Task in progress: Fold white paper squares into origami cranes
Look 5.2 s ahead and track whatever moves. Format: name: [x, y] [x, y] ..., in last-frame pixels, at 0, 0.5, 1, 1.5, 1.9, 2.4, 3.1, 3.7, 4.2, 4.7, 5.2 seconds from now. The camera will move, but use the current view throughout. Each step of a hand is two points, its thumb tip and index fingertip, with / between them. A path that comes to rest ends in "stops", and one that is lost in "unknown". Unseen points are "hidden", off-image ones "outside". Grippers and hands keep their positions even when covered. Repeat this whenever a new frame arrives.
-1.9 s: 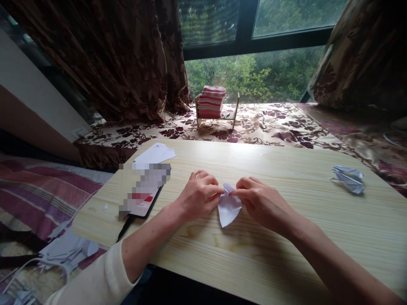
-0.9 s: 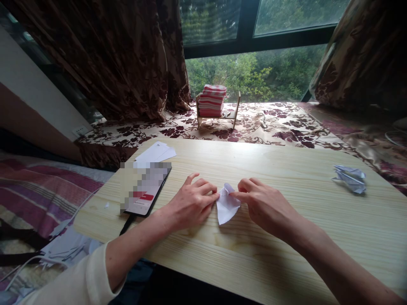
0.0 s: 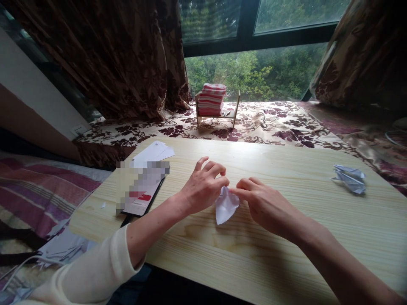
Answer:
partly folded white origami paper: [226, 205] [225, 203] [227, 200] [228, 199] [225, 199] [226, 199] [224, 195] [218, 198] [216, 197] [217, 194] [218, 201]
left hand: [222, 184]/[227, 187] [219, 194]/[220, 195] [230, 196]/[223, 193] [228, 191]/[223, 191] [220, 189]/[223, 190] [223, 189]/[222, 190] [222, 187]/[221, 191] [215, 188]/[219, 192] [218, 193]/[218, 192] [218, 185]/[213, 191] [215, 191]/[218, 191]
right hand: [252, 199]/[228, 197] [253, 199]/[230, 202] [253, 201]/[227, 202] [250, 196]/[230, 196] [247, 198]/[226, 200] [233, 190]/[231, 188] [232, 188]/[230, 194] [235, 195]/[219, 194] [237, 199]/[221, 198] [240, 200]/[221, 198] [246, 187]/[225, 182]

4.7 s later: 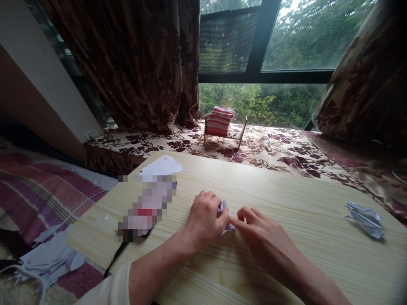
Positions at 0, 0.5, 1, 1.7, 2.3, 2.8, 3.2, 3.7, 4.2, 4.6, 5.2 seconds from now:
partly folded white origami paper: [225, 219] [226, 227] [226, 227] [226, 227] [226, 227] [227, 227] [226, 227] [226, 228] stops
left hand: [227, 209]/[222, 215] [223, 216]/[226, 216] [225, 219]/[225, 219] stops
right hand: [250, 230]/[229, 224] [257, 216]/[235, 207] [250, 220]/[227, 211] [245, 219]/[228, 215] [246, 217]/[230, 209] [246, 218]/[228, 209] [244, 220]/[227, 214] [241, 221]/[223, 216] [243, 223]/[222, 218] [242, 223]/[223, 220] [234, 219]/[231, 226]

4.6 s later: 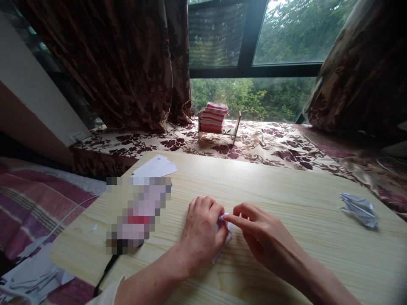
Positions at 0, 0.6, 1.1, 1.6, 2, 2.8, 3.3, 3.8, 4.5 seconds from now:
partly folded white origami paper: [225, 234] [225, 233] [225, 236] [225, 235] [225, 236] [225, 247] [226, 248] [226, 248] [237, 243]
left hand: [223, 221]/[225, 218] [224, 221]/[225, 219] [225, 221]/[228, 215] [225, 222]/[225, 224] [223, 220]/[225, 221] [217, 228]/[221, 220] [214, 227]/[222, 225] [221, 230]/[222, 228] [222, 227]/[224, 230]
right hand: [241, 224]/[222, 222] [233, 221]/[230, 228] [236, 222]/[234, 230] [236, 222]/[233, 232] [237, 225]/[231, 224] [237, 229]/[229, 227] [234, 230]/[228, 230] [236, 231]/[236, 230] [238, 226]/[238, 225]

